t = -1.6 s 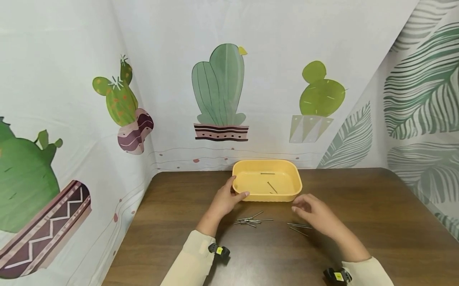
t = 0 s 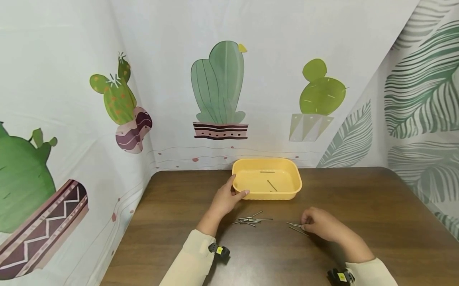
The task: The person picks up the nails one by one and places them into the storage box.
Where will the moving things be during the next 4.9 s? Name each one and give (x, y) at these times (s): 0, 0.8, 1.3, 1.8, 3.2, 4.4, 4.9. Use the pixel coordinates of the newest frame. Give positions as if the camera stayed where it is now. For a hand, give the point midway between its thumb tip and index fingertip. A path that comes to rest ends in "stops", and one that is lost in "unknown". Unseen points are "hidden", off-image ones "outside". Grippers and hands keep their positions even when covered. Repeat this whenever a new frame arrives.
thin metal nail: (295, 224) (295, 224) (297, 215) (292, 207) (281, 182) hidden hidden
right hand: (305, 228) (305, 228) (304, 220) (302, 211) (288, 177) (278, 170) (279, 171)

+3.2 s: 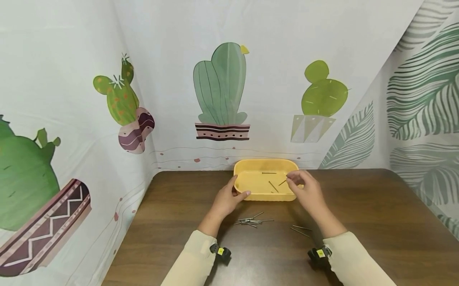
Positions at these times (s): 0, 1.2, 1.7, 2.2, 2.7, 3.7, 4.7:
right hand: (290, 178) (279, 171) (280, 172) (282, 174) (286, 180) (295, 204) (312, 233)

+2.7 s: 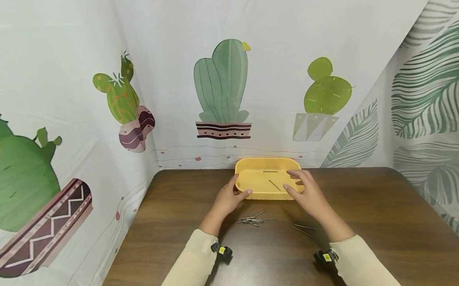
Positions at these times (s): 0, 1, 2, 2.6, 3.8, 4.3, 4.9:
thin metal nail: (304, 227) (304, 227) (304, 227) (304, 229) (302, 217) (295, 206) (293, 193)
right hand: (288, 179) (297, 204) (314, 233) (315, 234) (311, 223) (306, 207) (302, 192)

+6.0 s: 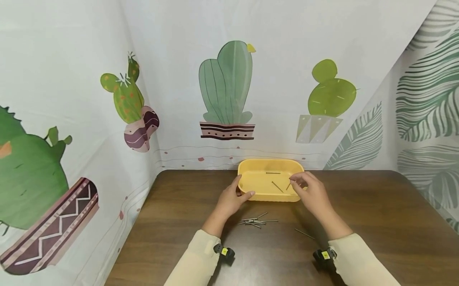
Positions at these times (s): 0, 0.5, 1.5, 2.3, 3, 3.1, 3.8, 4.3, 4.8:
right hand: (293, 181) (292, 178) (293, 173) (295, 189) (297, 228) (298, 232) stops

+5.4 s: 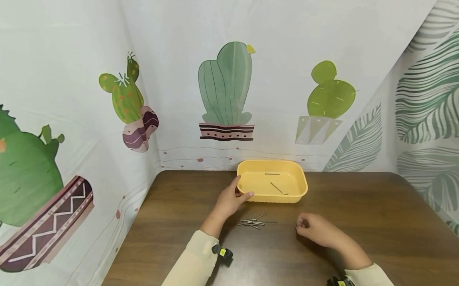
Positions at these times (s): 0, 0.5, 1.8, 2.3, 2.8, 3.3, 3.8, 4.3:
thin metal nail: (298, 229) (296, 219) (278, 183) (273, 178) (272, 178) (271, 189) hidden hidden
right hand: (300, 231) (297, 220) (282, 179) (278, 173) (276, 171) (274, 166) (276, 168) (276, 171)

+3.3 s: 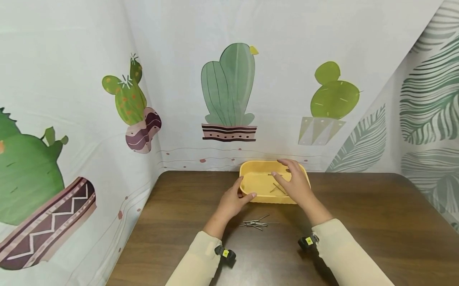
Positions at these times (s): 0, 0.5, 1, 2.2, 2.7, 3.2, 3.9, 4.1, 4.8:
left hand: (250, 185) (250, 185) (250, 185) (250, 185) (250, 185) (250, 185) (250, 184) (248, 183) (241, 182)
right hand: (277, 167) (278, 169) (279, 172) (301, 176) (310, 178) (310, 182) stops

